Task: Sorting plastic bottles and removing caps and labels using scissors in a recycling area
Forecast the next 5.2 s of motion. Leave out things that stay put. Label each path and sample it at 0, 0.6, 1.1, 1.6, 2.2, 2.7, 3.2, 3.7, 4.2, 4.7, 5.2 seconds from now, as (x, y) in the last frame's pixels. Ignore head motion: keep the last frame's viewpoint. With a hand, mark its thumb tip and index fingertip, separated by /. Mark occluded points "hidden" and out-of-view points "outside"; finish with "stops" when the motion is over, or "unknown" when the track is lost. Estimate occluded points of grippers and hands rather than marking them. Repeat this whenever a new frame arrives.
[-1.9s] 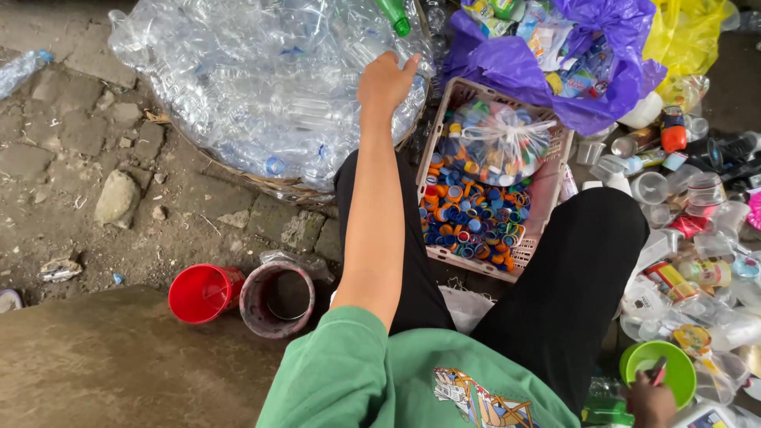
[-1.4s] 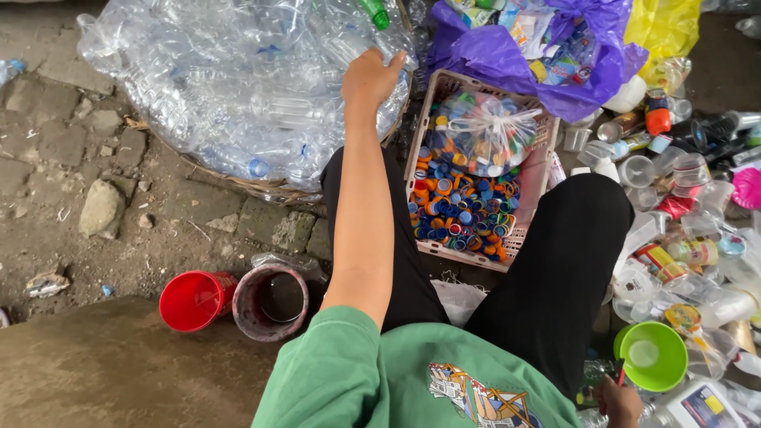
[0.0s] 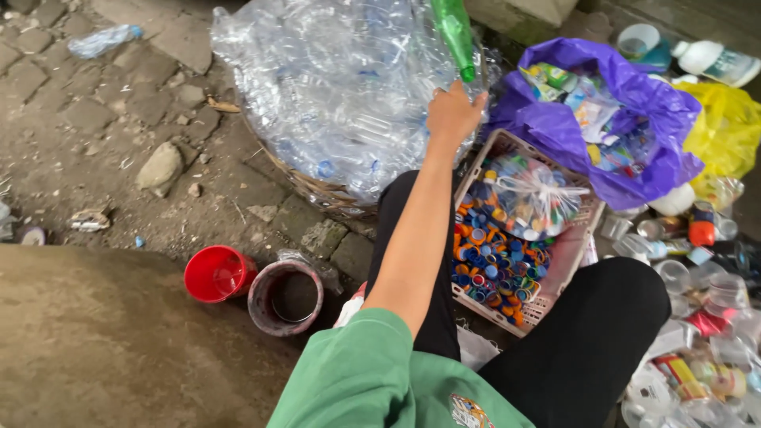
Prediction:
red utility knife: hidden outside (649, 412) (645, 426) outside outside outside outside outside (580, 396) (580, 379)
crumpled clear plastic bottle: hidden hidden hidden hidden hidden hidden hidden hidden (590, 378) (568, 376) (563, 368)
left hand: (483, 97)/(459, 95) (469, 80)/(433, 70) (468, 79)/(439, 67) (470, 77)/(444, 66) (471, 77)/(449, 67) (471, 77)/(451, 67) (466, 73)/(447, 66) (475, 73)/(456, 65) (479, 79)/(461, 69) (472, 90)/(461, 77) (491, 98)/(484, 83)

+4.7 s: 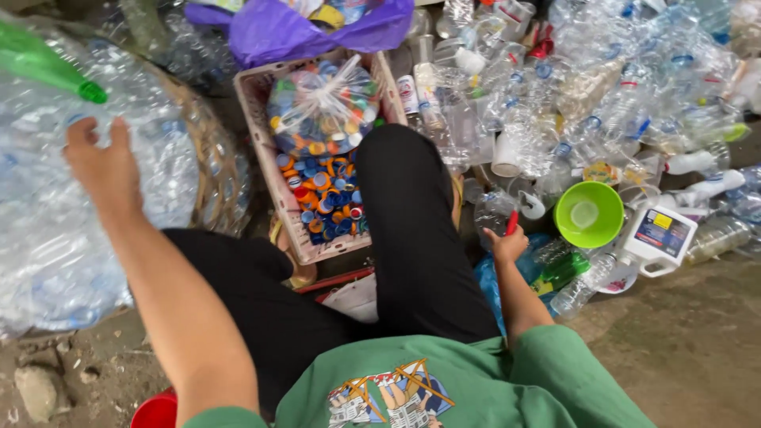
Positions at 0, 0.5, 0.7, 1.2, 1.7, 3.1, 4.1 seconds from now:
red utility knife: (512, 221) (500, 212) (528, 195) (446, 164) (556, 142) (471, 128) (343, 153)
clear plastic bottle with blue neck: hidden (451, 136) (451, 136) (451, 136) (451, 136) (461, 110) (301, 199)
crumpled clear plastic bottle: (493, 216) (484, 216) (510, 187) (527, 146) (527, 146) (527, 146) hidden
left hand: (120, 124)/(94, 122) (137, 118)/(113, 113) (140, 115)/(114, 108) (142, 123)/(115, 115) (145, 115)/(119, 107) (165, 120)/(139, 113) (278, 171)/(276, 157)
right hand: (484, 230)/(513, 224) (481, 228)/(514, 212) (510, 203)/(528, 188) (446, 189)/(453, 146) (524, 136)/(548, 147) (468, 142)/(475, 134) (328, 176)/(346, 157)

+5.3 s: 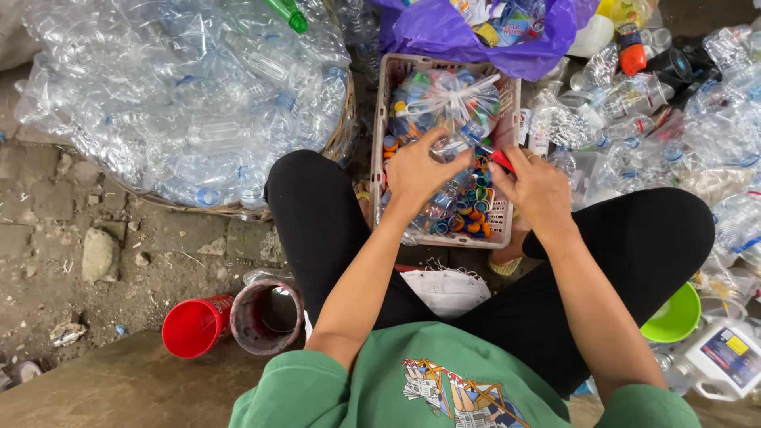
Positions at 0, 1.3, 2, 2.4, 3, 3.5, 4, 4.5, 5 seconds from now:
red utility knife: (498, 157) (527, 128) (528, 131) (543, 124) (514, 147) (496, 155) (537, 137) (378, 31) outside
clear plastic bottle with blue neck: (430, 184) (429, 189) (455, 183) (460, 207) (443, 152) (453, 168) (488, 132) (327, 15) (263, 59)
left hand: (474, 155)/(446, 142) (455, 140)/(445, 145) (479, 154)/(471, 143) (487, 165)/(490, 172) (416, 118)/(428, 111) (449, 130)/(445, 128) (471, 158)/(470, 168) (348, 123)/(360, 126) (358, 119)/(363, 119)
right hand: (492, 170)/(504, 153) (519, 137)/(537, 135) (496, 137)/(497, 130) (515, 133)/(515, 119) (502, 162)/(497, 156) (469, 167)/(488, 170) (507, 135)/(518, 128) (355, 43)/(365, 45) (252, 14)/(256, 1)

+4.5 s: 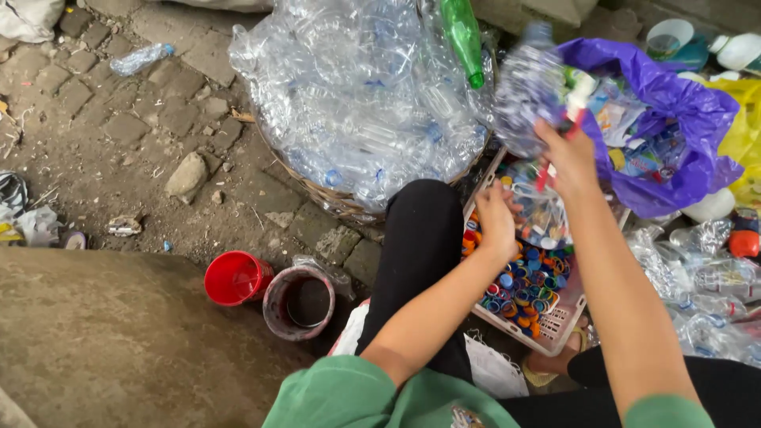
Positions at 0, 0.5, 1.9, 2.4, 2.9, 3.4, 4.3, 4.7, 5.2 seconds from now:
red utility knife: (567, 125) (489, 57) (692, 395) (610, 274) (649, 239) (649, 245) (641, 242) (644, 252) (658, 255)
clear plastic bottle with blue neck: (528, 93) (450, 100) hidden hidden hidden hidden hidden hidden hidden
clear plastic bottle with blue ring: hidden hidden (668, 365) (611, 233) (585, 267) (578, 254) (578, 258) (578, 264) (582, 263)
left hand: (494, 184)/(500, 191) (507, 186)/(508, 186) (523, 214)/(517, 211) (599, 200)/(604, 207) (613, 221)/(577, 205) (595, 216)/(594, 205) (630, 233)/(609, 217) (630, 242)/(620, 225) (630, 233)/(620, 220)
right hand: (540, 125)/(546, 129) (467, 64)/(471, 56) (668, 371)/(677, 379) (626, 280)/(609, 264) (607, 240)/(625, 230) (613, 243)/(627, 237) (630, 247)/(650, 237) (627, 253)/(645, 250) (644, 258)/(663, 255)

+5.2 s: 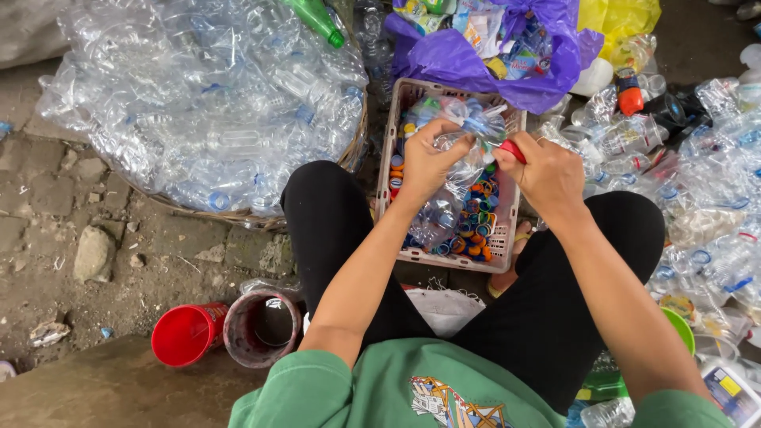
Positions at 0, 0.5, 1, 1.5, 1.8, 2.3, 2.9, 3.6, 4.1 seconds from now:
red utility knife: (508, 149) (506, 149) (514, 146) (522, 131) (515, 119) (510, 128) (507, 140) (494, 162) (520, 123)
clear plastic bottle with blue ring: (449, 184) (449, 181) (450, 184) (451, 183) (445, 175) (441, 184) (442, 194) (440, 199) (436, 192)
left hand: (474, 139)/(464, 131) (473, 142)/(461, 131) (479, 148)/(470, 139) (479, 141)/(467, 138) (472, 133)/(461, 130) (488, 155)/(479, 142) (481, 182)/(474, 168) (481, 182)/(474, 169) (477, 161)/(465, 155)
right hand: (495, 157)/(514, 147) (493, 153)/(512, 152) (502, 154)/(526, 143) (511, 145)/(538, 126) (503, 127)/(530, 116) (492, 150)/(487, 129) (507, 172)/(509, 162) (501, 175)/(491, 160) (489, 151)/(508, 142)

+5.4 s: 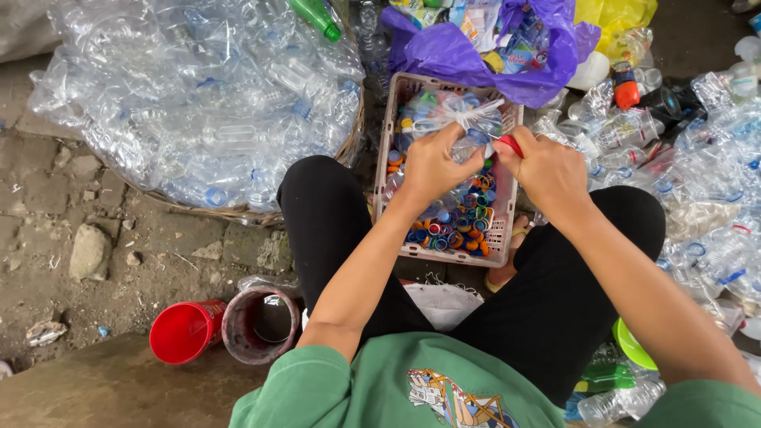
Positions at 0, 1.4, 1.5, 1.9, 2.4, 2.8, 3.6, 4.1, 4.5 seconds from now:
red utility knife: (505, 144) (554, 135) (536, 141) (495, 164) (470, 88) (476, 13) (646, 290) (623, 296) (729, 256)
clear plastic bottle with blue ring: (438, 181) (449, 169) (456, 170) (445, 163) (442, 98) hidden hidden hidden hidden
crumpled clear plastic bottle: hidden hidden hidden hidden hidden hidden (631, 264) (622, 254) (692, 201)
left hand: (485, 153)/(464, 140) (486, 138)/(471, 120) (479, 130)/(466, 118) (431, 106)/(424, 125) (409, 108)/(394, 112) (431, 126)/(416, 123) (429, 180)/(397, 178) (431, 186)/(402, 184) (530, 174)/(520, 162)
right hand: (499, 147)/(520, 145) (538, 159)/(553, 169) (527, 168)/(544, 173) (455, 187)/(472, 168) (448, 111)/(472, 110) (450, 31)/(454, 19) (622, 278)/(644, 294) (626, 272)/(631, 287) (695, 234)/(719, 239)

